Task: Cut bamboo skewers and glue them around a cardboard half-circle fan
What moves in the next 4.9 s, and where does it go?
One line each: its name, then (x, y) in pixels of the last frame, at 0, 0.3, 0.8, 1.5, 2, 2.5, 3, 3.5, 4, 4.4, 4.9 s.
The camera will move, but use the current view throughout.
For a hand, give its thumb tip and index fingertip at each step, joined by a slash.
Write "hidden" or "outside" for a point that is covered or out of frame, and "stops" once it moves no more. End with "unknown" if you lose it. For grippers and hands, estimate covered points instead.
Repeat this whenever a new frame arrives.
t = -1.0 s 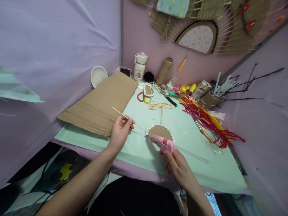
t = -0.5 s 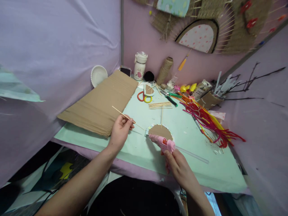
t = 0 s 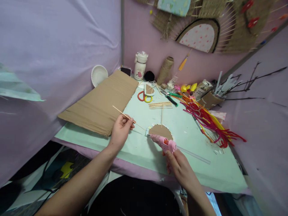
pink hot glue gun: (166, 144) (167, 144) (168, 144) (183, 143) (199, 147) (203, 150) stops
bamboo skewer: (129, 118) (129, 118) (129, 118) (131, 119) (132, 123) (139, 129) (135, 131) (131, 128) (131, 130) stops
left hand: (134, 117)/(130, 120) (134, 118)/(130, 120) (134, 118)/(130, 119) (138, 120)/(133, 121) (140, 124)/(134, 125) (147, 130)/(142, 132) (144, 136)/(148, 134) (136, 129)/(139, 131) stops
right hand: (166, 149)/(167, 164) (166, 150)/(168, 165) (167, 150)/(166, 160) (180, 148)/(177, 153) (197, 149)/(201, 147) (152, 136)/(150, 134) (151, 135)/(150, 135) (155, 145)/(156, 137) stops

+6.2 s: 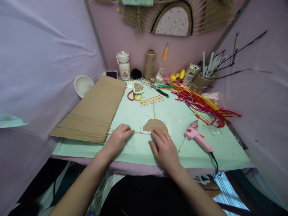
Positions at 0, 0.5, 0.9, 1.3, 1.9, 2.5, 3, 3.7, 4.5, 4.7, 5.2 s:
left hand: (130, 132)/(136, 132) (129, 132)/(135, 132) (132, 132)/(135, 130) (133, 133)/(135, 130) (132, 133)/(137, 132) (133, 134)/(138, 132) (134, 134)/(138, 133) stops

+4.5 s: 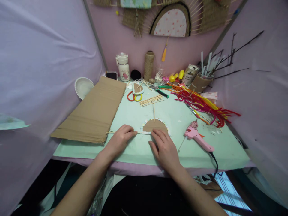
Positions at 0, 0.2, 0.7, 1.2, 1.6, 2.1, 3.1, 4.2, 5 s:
bamboo skewer: (125, 133) (125, 133) (125, 133) (125, 133) (125, 132) (125, 132) (132, 132) stops
bamboo skewer: hidden hidden hidden hidden hidden hidden hidden (123, 110) (144, 136)
left hand: (135, 134)/(137, 134) (135, 134)/(137, 135) (136, 134)/(137, 135) (136, 134)/(137, 135) (136, 134)/(137, 135) (133, 134)/(137, 133) (144, 103)/(144, 104) (122, 113)/(122, 115) (156, 142)/(157, 144)
right hand: (151, 141)/(150, 132) (151, 141)/(150, 132) (151, 141)/(150, 132) (151, 141)/(150, 132) (151, 141)/(150, 132) (151, 141)/(149, 132) (153, 141)/(151, 135) (160, 144)/(156, 139) (193, 137)/(196, 134)

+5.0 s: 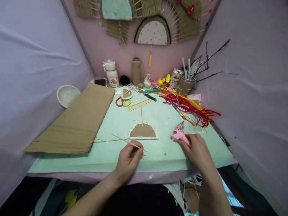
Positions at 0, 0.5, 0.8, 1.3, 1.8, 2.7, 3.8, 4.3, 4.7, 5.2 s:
pink hot glue gun: (181, 136) (193, 134) (181, 146) (175, 146) (174, 146) (175, 147) (195, 139) (202, 140) stops
bamboo skewer: (129, 143) (139, 157) (151, 158) (166, 149) (166, 150) (167, 149) (163, 135) (168, 139) (168, 137) (164, 138)
left hand: (141, 149)/(142, 150) (146, 157)/(150, 159) (149, 156)/(153, 157) (150, 154)/(151, 157) (150, 154)/(152, 157) (150, 154)/(151, 156) (145, 140)/(147, 141) (153, 139)/(155, 133) (147, 136)/(151, 135) (146, 137)/(149, 136)
right hand: (179, 139)/(183, 136) (193, 142)/(184, 141) (182, 151)/(181, 164) (176, 151)/(178, 167) (175, 150)/(178, 168) (177, 151)/(179, 168) (198, 142)/(202, 135) (174, 140)/(166, 138) (178, 139)/(167, 134) (163, 139)/(155, 135)

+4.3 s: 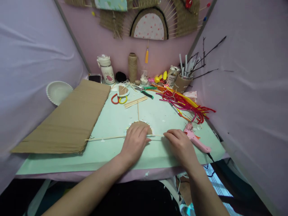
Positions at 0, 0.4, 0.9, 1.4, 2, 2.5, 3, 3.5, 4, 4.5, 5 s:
left hand: (149, 136)/(151, 131) (143, 134)/(147, 133) stops
right hand: (169, 137)/(162, 135) (173, 136)/(163, 132) (159, 136)/(151, 133) (170, 140)/(161, 136) (169, 138)/(159, 134) (170, 140)/(161, 136) (169, 138)/(160, 134) (169, 138)/(160, 134) (164, 138)/(157, 137) (162, 138)/(155, 136) (161, 138)/(154, 136)

